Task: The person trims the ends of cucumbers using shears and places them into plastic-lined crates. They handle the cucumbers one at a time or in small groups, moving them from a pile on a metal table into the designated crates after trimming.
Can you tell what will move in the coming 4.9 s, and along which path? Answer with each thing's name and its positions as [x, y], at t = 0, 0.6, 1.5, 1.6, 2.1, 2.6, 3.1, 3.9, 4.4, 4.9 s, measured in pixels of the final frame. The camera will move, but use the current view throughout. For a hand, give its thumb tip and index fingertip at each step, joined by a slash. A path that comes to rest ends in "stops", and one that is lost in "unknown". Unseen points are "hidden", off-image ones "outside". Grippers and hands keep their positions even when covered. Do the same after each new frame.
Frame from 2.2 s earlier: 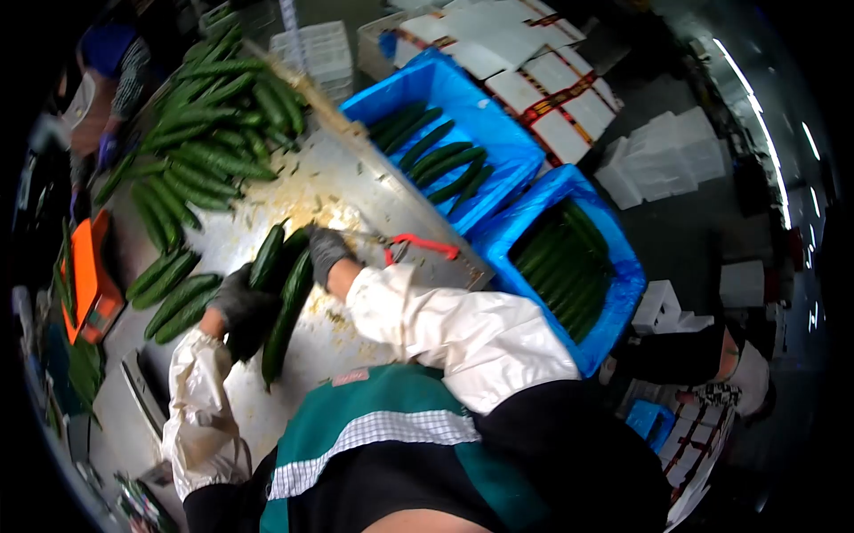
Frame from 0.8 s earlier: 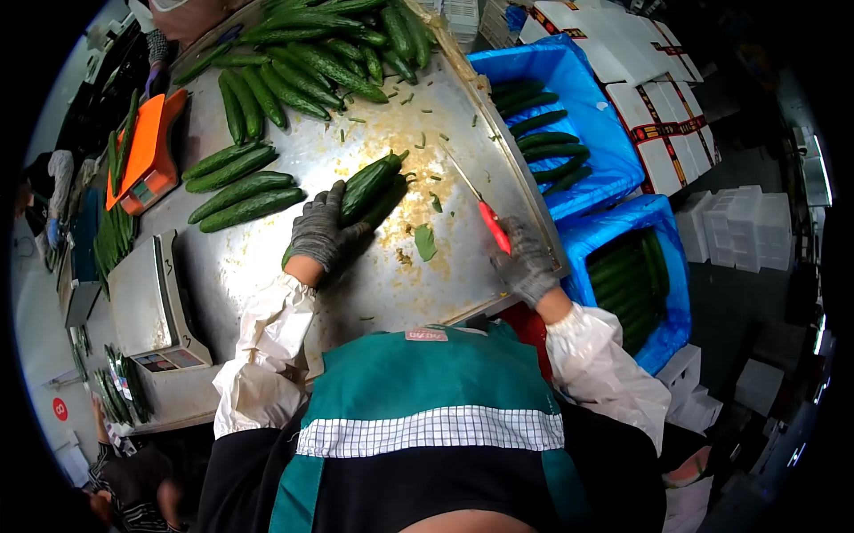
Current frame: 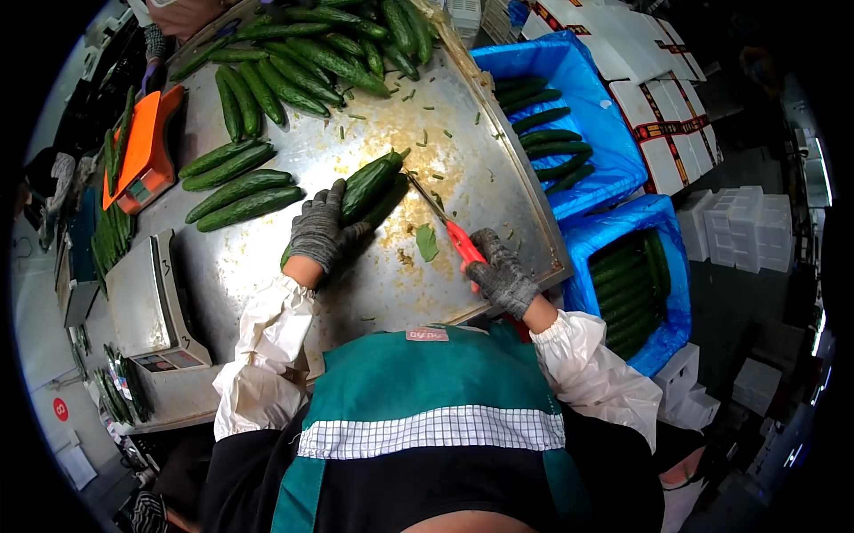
red-handled shears: [451, 229] [458, 216] [443, 199] [446, 199] [450, 211] [452, 205] [492, 199] [493, 203] [494, 205] [482, 193]
small bunch of cucumbers: [352, 207] [352, 206] [350, 206] [350, 206] [351, 207] [349, 205] [342, 219] [248, 219] [240, 165] [238, 150]
right hand: [466, 268]/[469, 248] [470, 254]/[472, 237] [457, 229]/[460, 213] [459, 231]/[462, 213] [471, 249]/[471, 223] [470, 239]/[472, 217] [498, 240]/[513, 201] [499, 239]/[505, 200] [495, 246]/[510, 207] [496, 238]/[519, 206]

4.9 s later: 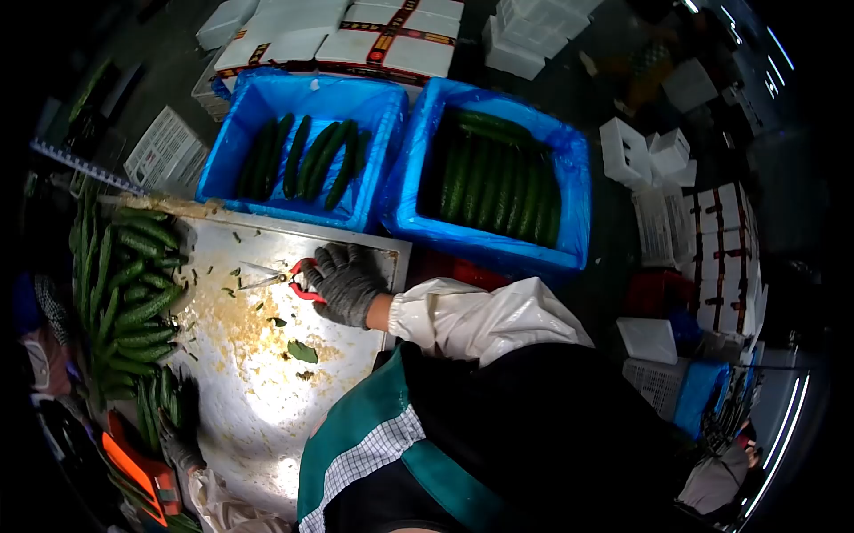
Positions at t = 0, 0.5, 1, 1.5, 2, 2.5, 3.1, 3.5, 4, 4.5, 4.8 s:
small bunch of cucumbers: [173, 405] [174, 405] [188, 366] stops
large bunch of cucumbers: [496, 189] [496, 189] [496, 189] [496, 189] [514, 177] [519, 178] [505, 181] [513, 167] [525, 187] [519, 210] [517, 220]
left hand: [187, 427]/[156, 409] [185, 413]/[157, 399] [216, 334]/[189, 311] [473, 169]/[452, 140] [486, 147]/[457, 133] [489, 146]/[465, 138] [477, 154]/[470, 141] [496, 155]/[497, 144] [517, 194]/[518, 168] [518, 218]/[518, 183] [514, 221]/[519, 188]
right hand: [320, 302]/[310, 263] [491, 187]/[510, 171] [546, 164]/[546, 170] [539, 155]/[536, 161] [540, 146]/[533, 154] [533, 147]/[520, 148] [533, 146]/[511, 139] [541, 165]/[511, 151] [543, 204]/[532, 172] [527, 217]/[523, 180] [529, 221]/[522, 194]

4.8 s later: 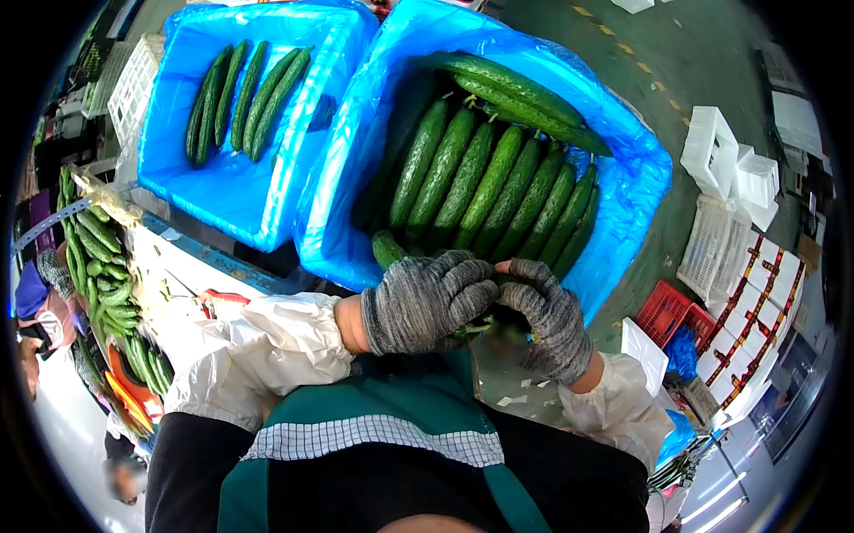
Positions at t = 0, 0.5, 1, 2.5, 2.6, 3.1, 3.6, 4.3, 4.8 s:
large bunch of cucumbers: [480, 317] [502, 297] [460, 347] [237, 362] [234, 366] [227, 368] stops
left hand: [468, 329]/[497, 282] [469, 348]/[491, 297] [361, 494]/[372, 491] [173, 375]/[160, 348] [164, 382]/[150, 359] [178, 392]/[183, 390] [175, 393]/[179, 392] [171, 404]/[177, 403] [140, 339]/[131, 323]
right hand: [493, 333]/[499, 290] [472, 341]/[483, 304] [393, 444]/[363, 434] [184, 348]/[186, 328] [187, 344]/[185, 323] [189, 352]/[178, 335] [198, 354]/[187, 334] [208, 351]/[197, 334] [227, 359]/[213, 349]

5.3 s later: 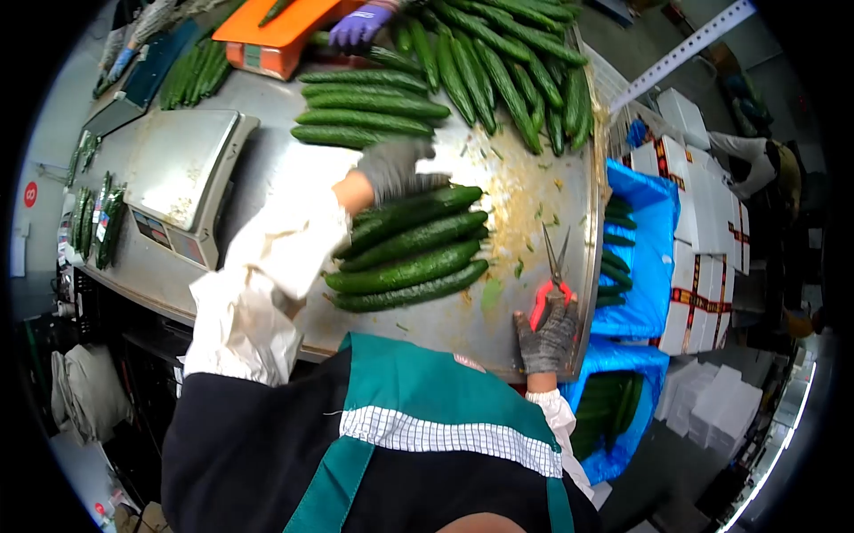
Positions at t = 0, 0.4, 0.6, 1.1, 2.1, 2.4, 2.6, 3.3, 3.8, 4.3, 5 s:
red-handled shears: [556, 284] [555, 284] [553, 288] [556, 289] [546, 293] [538, 297] [532, 296] [528, 302] [530, 288] [529, 271] [529, 268]
large bunch of cucumbers: [407, 248] [388, 238] [385, 235] [397, 233] [395, 237] [398, 238] [400, 240] [404, 239] [407, 247] stops
pair of cucumbers: [411, 228] [408, 225] [408, 227] [411, 225] [407, 227] [407, 227] [408, 227] [407, 225] [409, 202] [422, 201] [431, 210]
left hand: [448, 179]/[438, 149] [435, 247]/[425, 191] [435, 249]/[425, 193] [435, 250]/[431, 192] [438, 252]/[436, 188] [438, 251]/[440, 184] [440, 251]/[444, 183] [443, 253]/[446, 184] [442, 238]/[436, 155] [442, 242]/[455, 155] [447, 250]/[469, 171]
right hand: [525, 315]/[560, 296] [530, 314]/[558, 293] [530, 316]/[560, 296] [525, 332]/[561, 303] [534, 321]/[557, 298] [523, 325]/[543, 299] [519, 326]/[538, 300] [516, 331]/[532, 305] [514, 325]/[533, 300] [513, 320]/[533, 281] [514, 314]/[527, 281]

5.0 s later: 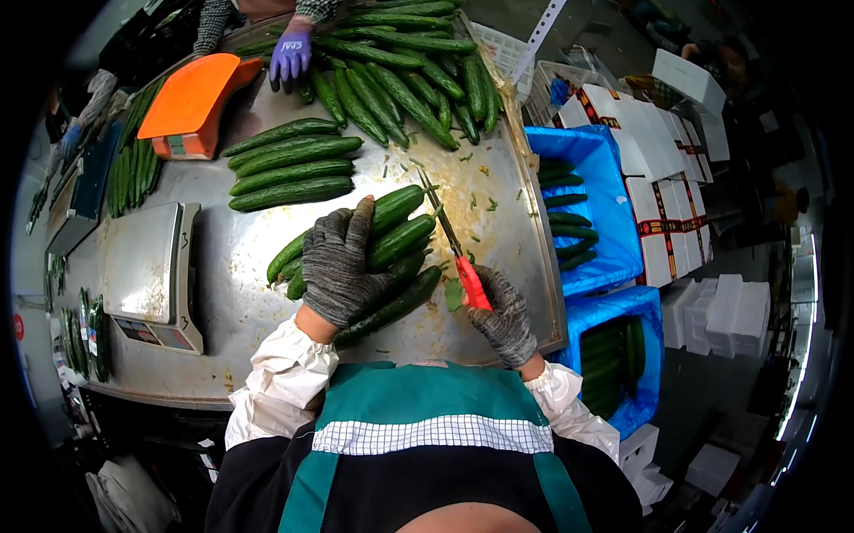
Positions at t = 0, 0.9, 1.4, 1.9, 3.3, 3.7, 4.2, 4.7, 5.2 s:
red-handled shears: [460, 261] [461, 263] [460, 263] [473, 273] [498, 270] [502, 277] [493, 272] [484, 278] [490, 281]
pair of cucumbers: [363, 239] [365, 239] [364, 239] [352, 232] [299, 136] [299, 122] stops
left hand: [386, 270]/[376, 194] [389, 268]/[377, 194] [387, 269]/[378, 194] [367, 265]/[363, 189] [327, 157]/[329, 97] [314, 134]/[324, 99] [345, 205]/[342, 160] [314, 277]/[302, 246] [365, 301]/[363, 278]
right hand: [471, 306]/[472, 272] [470, 309]/[472, 272] [469, 306]/[472, 274] [477, 313]/[478, 283] [493, 311]/[498, 281] [496, 313]/[503, 285] [488, 309]/[494, 277] [481, 318]/[486, 285] [491, 319]/[493, 293]

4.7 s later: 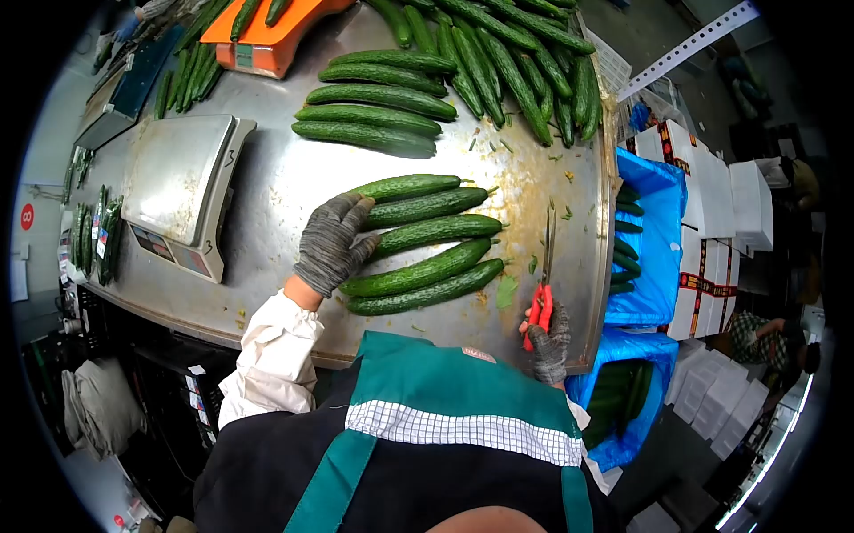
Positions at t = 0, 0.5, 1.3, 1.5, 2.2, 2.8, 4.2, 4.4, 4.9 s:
red-handled shears: [544, 286] [548, 291] [520, 248] [518, 247] [518, 248] [505, 245] [541, 291] [529, 290] [525, 284]
left hand: [376, 238]/[373, 200] [425, 277]/[431, 253] unknown
right hand: [530, 326]/[543, 293] [538, 329]/[546, 303] [526, 281]/[530, 269] [524, 280]/[527, 268] [529, 282]/[525, 270] [511, 284]/[510, 271] [544, 325]/[547, 308] [532, 329]/[536, 312] [527, 320]/[531, 308]

